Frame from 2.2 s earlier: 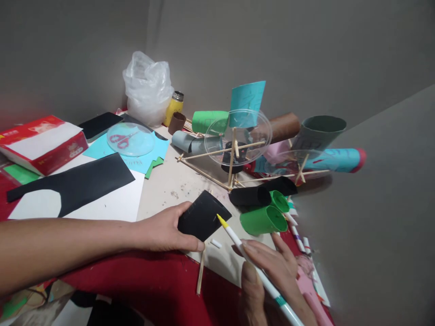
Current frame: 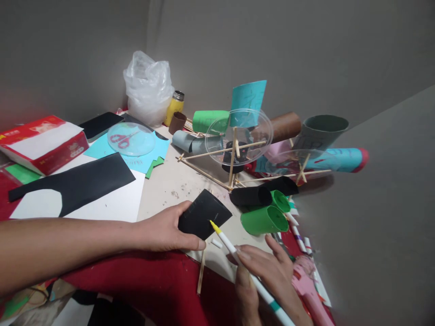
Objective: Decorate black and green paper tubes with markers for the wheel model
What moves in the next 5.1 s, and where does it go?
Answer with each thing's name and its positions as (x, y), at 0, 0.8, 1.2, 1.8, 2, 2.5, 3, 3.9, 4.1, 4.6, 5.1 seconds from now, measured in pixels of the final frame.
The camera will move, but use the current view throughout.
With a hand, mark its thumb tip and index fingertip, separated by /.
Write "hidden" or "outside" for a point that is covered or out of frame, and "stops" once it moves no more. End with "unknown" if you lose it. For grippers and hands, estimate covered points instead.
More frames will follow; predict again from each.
white marker with yellow tip: (254, 279) (266, 278) (261, 279) (238, 285) (235, 285) (256, 276) (247, 275) (256, 272) (259, 272) (264, 272) (262, 274)
left hand: (207, 249)/(205, 221) (209, 249)/(207, 219) (208, 249)/(206, 220) (207, 249)/(205, 222) (209, 248)/(206, 221) (207, 240)/(205, 217) stops
right hand: (239, 268)/(232, 261) (252, 262)/(243, 258) (248, 261)/(239, 260) (228, 268)/(216, 265) (222, 269)/(213, 265) (243, 265)/(236, 260) (235, 268)/(227, 257) (246, 263)/(237, 253) (248, 262)/(241, 254) (252, 261)/(245, 255) (252, 262)/(245, 256)

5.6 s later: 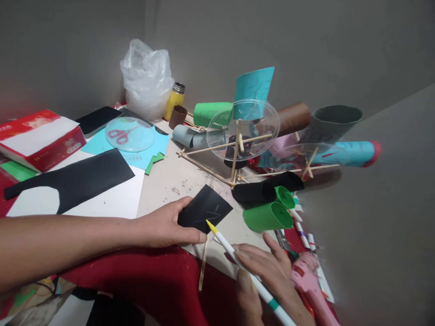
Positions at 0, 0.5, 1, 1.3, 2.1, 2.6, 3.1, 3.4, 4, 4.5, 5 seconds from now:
white marker with yellow tip: (252, 278) (241, 279) (261, 274) (260, 271) (258, 279) (265, 282) (261, 271) (257, 279) (263, 274) (253, 284) (279, 281)
left hand: (208, 240)/(207, 217) (208, 241)/(208, 217) (208, 232)/(206, 212) (209, 239)/(207, 211) (206, 247)/(209, 211) (208, 246)/(207, 212) (214, 233)/(210, 211) (212, 208)/(210, 210) (215, 212)/(209, 213) (213, 209)/(210, 210) (204, 197)/(201, 212)
right hand: (239, 267)/(231, 260) (233, 271)/(223, 261) (249, 264)/(243, 255) (249, 261)/(242, 253) (245, 266)/(238, 260) (252, 267)/(244, 262) (248, 262)/(243, 254) (243, 268)/(237, 262) (252, 266)/(243, 255) (243, 272)/(231, 266) (268, 276)/(259, 264)

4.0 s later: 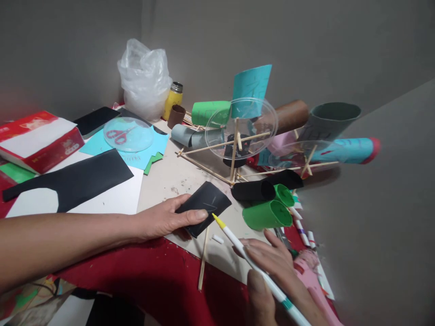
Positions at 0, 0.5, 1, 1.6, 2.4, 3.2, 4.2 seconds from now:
black paper tube: (205, 207) (204, 207) (201, 207) (214, 234) (228, 241) (216, 217) (214, 216)
white marker with yellow tip: (261, 273) (252, 283) (277, 280) (270, 243) (286, 248) (306, 300) (300, 292)
left hand: (213, 211)/(208, 213) (211, 208)/(209, 209) (202, 197)/(200, 211) (207, 211)/(215, 234) (214, 255)/(221, 240) (207, 230)/(213, 221) (206, 230)/(213, 219)
right hand: (251, 265)/(241, 254) (242, 271)/(229, 265) (267, 274)/(257, 263) (252, 238)/(250, 215) (265, 241)/(271, 221) (282, 277)/(282, 278) (278, 271)/(276, 269)

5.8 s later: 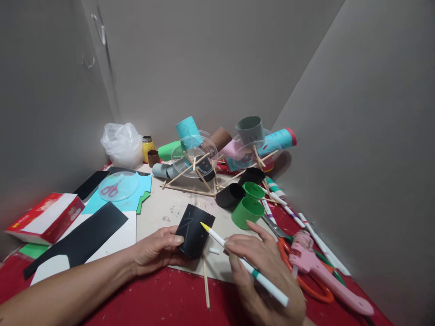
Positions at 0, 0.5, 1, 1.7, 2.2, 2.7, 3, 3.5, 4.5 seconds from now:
white marker with yellow tip: (244, 263) (247, 260) (253, 261) (251, 269) (240, 268) (247, 266) (247, 263) (244, 266) (242, 265)

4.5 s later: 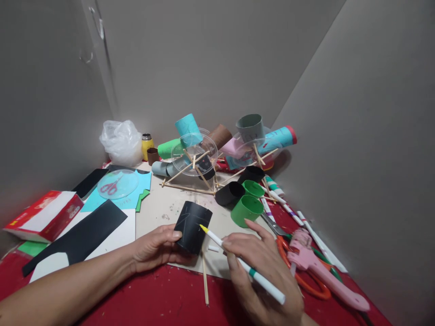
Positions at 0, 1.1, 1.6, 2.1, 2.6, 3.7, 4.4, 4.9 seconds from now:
white marker with yellow tip: (241, 263) (246, 266) (234, 266) (238, 277) (240, 271) (239, 274) (241, 264) (242, 263)
right hand: (234, 253)/(225, 254) (236, 254)/(227, 255) (229, 260)/(217, 257) (230, 265)/(218, 270) (232, 262)/(220, 261) (232, 264)/(221, 266) (234, 256)/(224, 256) (234, 255)/(224, 254)

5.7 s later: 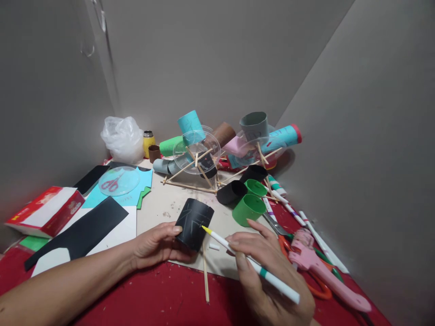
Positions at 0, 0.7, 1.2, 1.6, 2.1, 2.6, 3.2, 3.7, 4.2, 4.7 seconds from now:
white marker with yellow tip: (250, 263) (247, 259) (247, 261) (247, 262) (246, 262) (244, 273) (244, 274) (242, 273) (246, 270) (245, 270)
left hand: (182, 229)/(194, 232) (179, 225)/(193, 233) (177, 223)/(193, 235) (176, 221)/(193, 235) (176, 221)/(193, 234) (176, 221)/(193, 235) (175, 221)/(193, 234) (178, 226)/(194, 238) stops
right hand: (240, 254)/(230, 253) (237, 252)/(229, 252) (238, 253)/(229, 253) (238, 254)/(229, 255) (237, 253)/(228, 254) (235, 261)/(225, 266) (236, 260)/(226, 267) (235, 264)/(222, 262) (236, 260)/(226, 261) (235, 259)/(225, 261)

